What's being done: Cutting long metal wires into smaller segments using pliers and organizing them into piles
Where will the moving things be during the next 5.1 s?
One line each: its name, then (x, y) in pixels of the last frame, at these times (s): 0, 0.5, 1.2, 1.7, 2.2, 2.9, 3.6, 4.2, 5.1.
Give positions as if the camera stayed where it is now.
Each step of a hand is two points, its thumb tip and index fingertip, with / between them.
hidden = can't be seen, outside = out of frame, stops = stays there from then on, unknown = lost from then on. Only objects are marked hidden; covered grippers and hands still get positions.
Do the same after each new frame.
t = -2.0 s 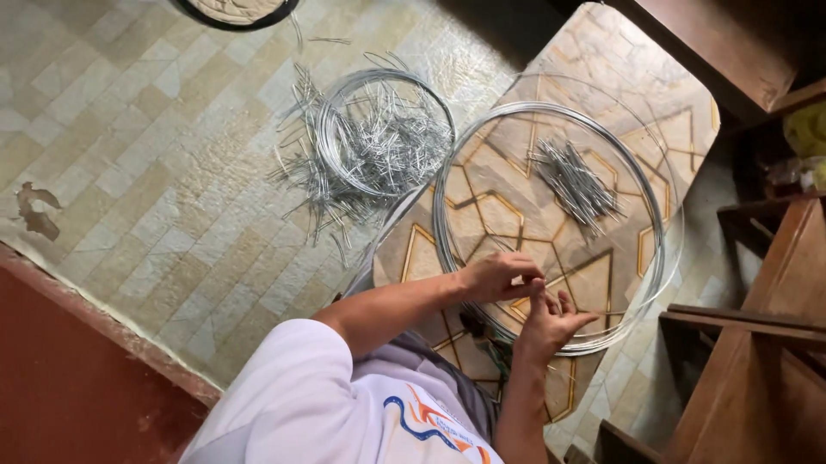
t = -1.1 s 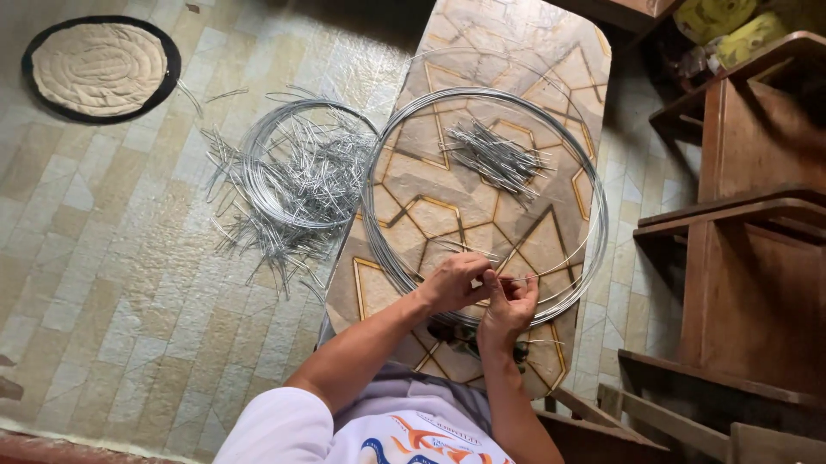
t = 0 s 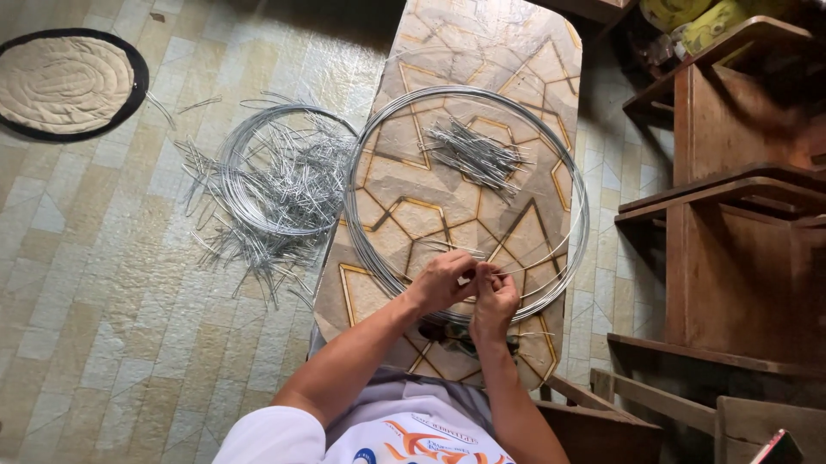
left hand: (480, 281)/(475, 274) (480, 282)/(477, 276) (483, 277)/(482, 272) (499, 256)/(502, 248) (555, 273)/(530, 269) (557, 264)/(543, 264) (545, 268)/(544, 269) (543, 270)/(544, 277) (555, 275)/(548, 272)
right hand: (485, 265)/(490, 267) (486, 266)/(486, 275) (488, 265)/(485, 274) (492, 271)/(488, 274) (480, 282)/(472, 293) (518, 326)/(510, 335) (539, 385)/(532, 391) (541, 421)/(535, 422) (557, 384)/(553, 380)

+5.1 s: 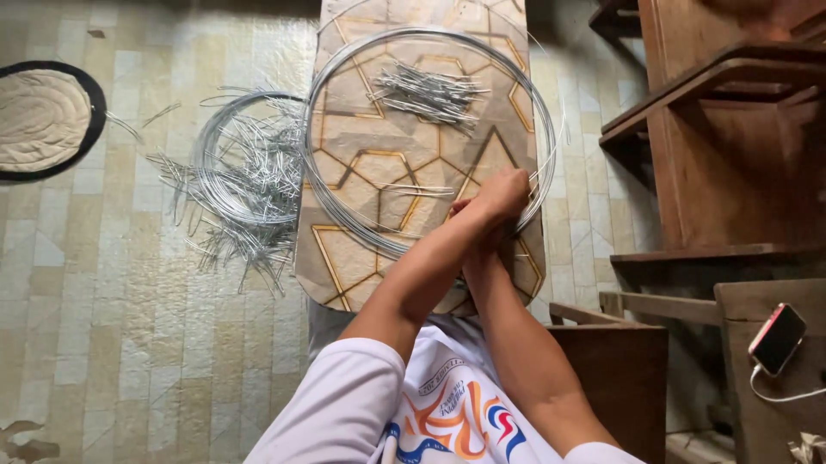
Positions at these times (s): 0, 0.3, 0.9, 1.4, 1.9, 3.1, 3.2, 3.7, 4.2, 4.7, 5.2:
left hand: (528, 192)/(522, 191) (527, 192)/(523, 190) (509, 190)/(502, 188) (448, 223)/(452, 220) (443, 229)/(447, 222) (428, 209)/(426, 205) (426, 206)/(424, 201) (426, 212)/(424, 209) (425, 208)/(423, 208) (422, 210)/(419, 214) (422, 214)/(422, 218)
right hand: (548, 295)/(544, 293) (476, 219)/(475, 218) (479, 218)/(479, 212) (505, 207)/(518, 193) (476, 217)/(487, 208) (472, 231)/(476, 224) (468, 235)/(473, 224) (479, 209)/(478, 207) (469, 211)/(476, 206) (434, 218)/(434, 213) (442, 218)/(436, 219)

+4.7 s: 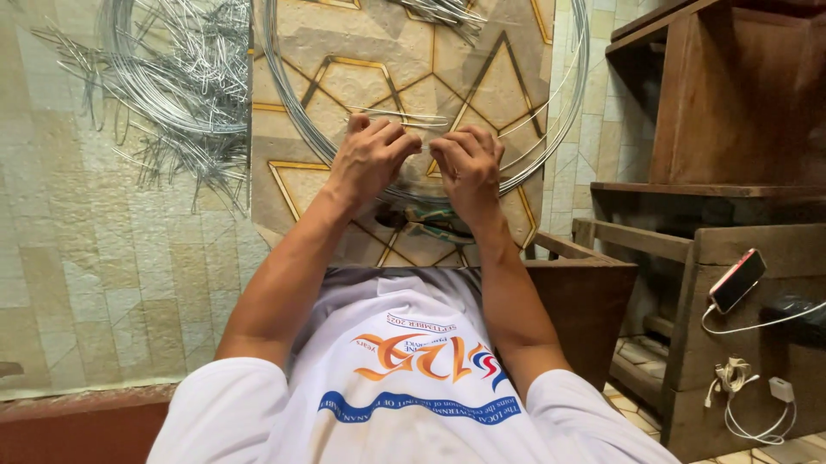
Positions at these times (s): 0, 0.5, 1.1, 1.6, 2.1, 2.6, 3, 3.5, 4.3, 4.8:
green-handled pliers: (434, 224) (434, 224) (434, 224) (435, 221) (467, 211) (476, 199) (470, 196) (468, 196) (470, 194) (473, 187)
right hand: (431, 150)/(432, 144) (440, 150)/(433, 151) (438, 151)/(435, 146) (441, 250)/(456, 230) (481, 230)/(471, 232) (487, 210)/(479, 222) (481, 205)/(475, 216) (478, 205)/(472, 217) (471, 202)/(471, 202) (451, 204)/(466, 212)

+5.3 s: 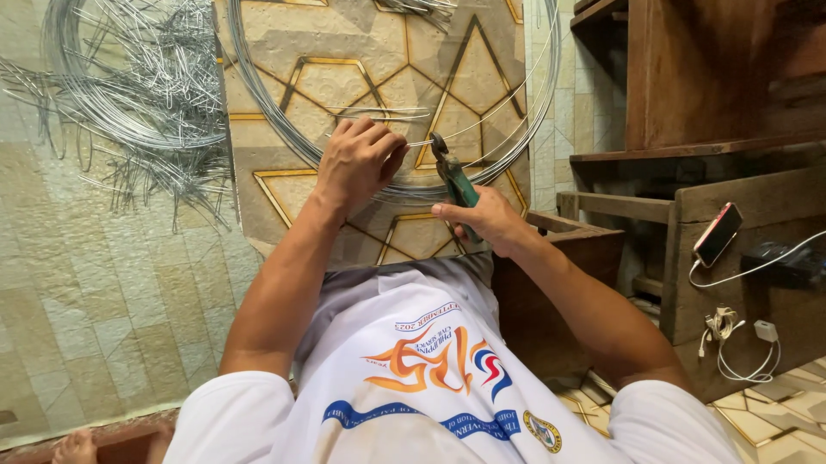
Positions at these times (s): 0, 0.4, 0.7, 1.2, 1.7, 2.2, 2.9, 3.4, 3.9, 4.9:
large coil of silver wire: (392, 57) (393, 55) (395, 54) (392, 55) (390, 56) (393, 57) (394, 55) (397, 55) (397, 55) (411, 55)
green-handled pliers: (456, 183) (453, 180) (452, 179) (451, 177) (451, 178) (459, 179) (455, 176) (457, 172) (434, 226) (429, 225)
right hand: (433, 209)/(450, 210) (435, 201)/(453, 213) (435, 199)/(454, 214) (434, 196)/(453, 213) (436, 193)/(454, 214) (451, 191)/(454, 197) (435, 199)/(460, 212) (443, 191)/(457, 198) (441, 248)/(452, 208) (483, 129)/(479, 119)

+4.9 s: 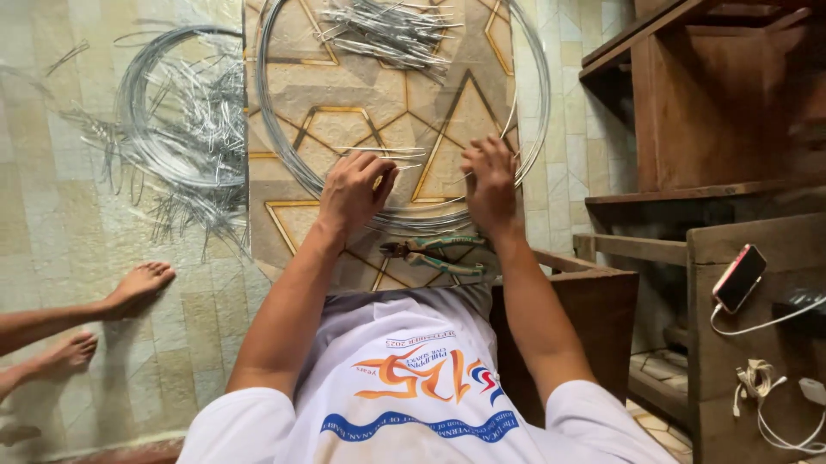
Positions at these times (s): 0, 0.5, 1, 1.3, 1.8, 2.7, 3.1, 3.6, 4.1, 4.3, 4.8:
U-shaped wire piece: (387, 152) (387, 152) (392, 162) (378, 154) (352, 140) (389, 152) (399, 154) (386, 158) stops
short curved wire segment: (387, 169) (421, 92) (398, 75) stops
left hand: (395, 168)/(392, 172) (434, 97)/(437, 63) (419, 172)/(418, 168) (398, 134)/(404, 129) (350, 135)/(339, 135) (381, 149)/(374, 140) (387, 159)/(383, 146) (380, 157)/(377, 144) (377, 149)/(375, 140) (376, 150)/(375, 140) (370, 149)/(368, 139)
right hand: (471, 159)/(469, 151) (473, 160)/(471, 152) (466, 161)/(468, 152) (465, 162)/(467, 152) (463, 165)/(464, 153) (417, 169)/(427, 152) (413, 167)/(428, 164) (396, 165)/(410, 170) (397, 160)/(408, 164) (410, 161)/(425, 155) (536, 151)/(541, 148)

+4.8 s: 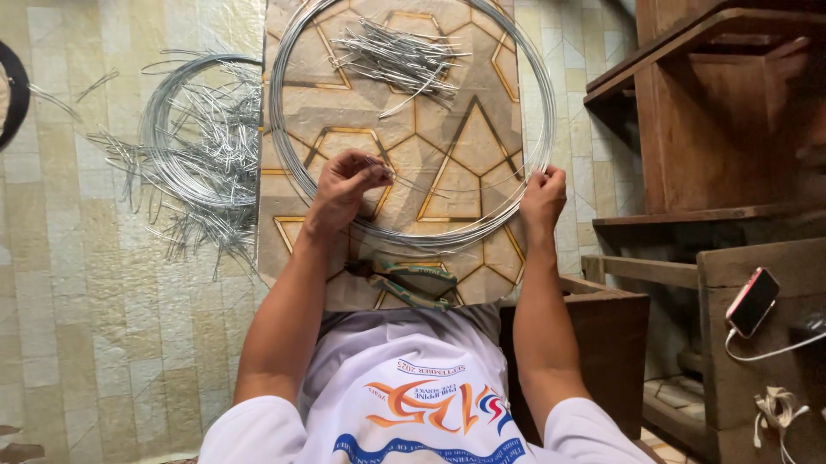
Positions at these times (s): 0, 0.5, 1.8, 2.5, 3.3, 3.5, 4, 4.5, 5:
U-shaped wire piece: (392, 177) (392, 184) (407, 198) (429, 206) (410, 204) stops
short curved wire segment: (412, 98) (412, 98) (420, 130) (420, 93) (420, 96) hidden hidden hidden hidden
U-shaped wire piece: hidden hidden hidden hidden (369, 100) (332, 66) (79, 52) hidden hidden
left hand: (379, 169)/(377, 160) (380, 177)/(379, 167) (396, 132)/(396, 130) (371, 76)/(379, 77) (371, 101)/(378, 95) (346, 92)/(360, 87) (105, 74)/(118, 61) (237, 139)/(229, 147) (383, 85)/(386, 62)
right hand: (540, 173)/(544, 170) (449, 194)/(459, 168) (406, 206)/(436, 205) (407, 211)/(431, 202) (416, 240)/(427, 206) stops

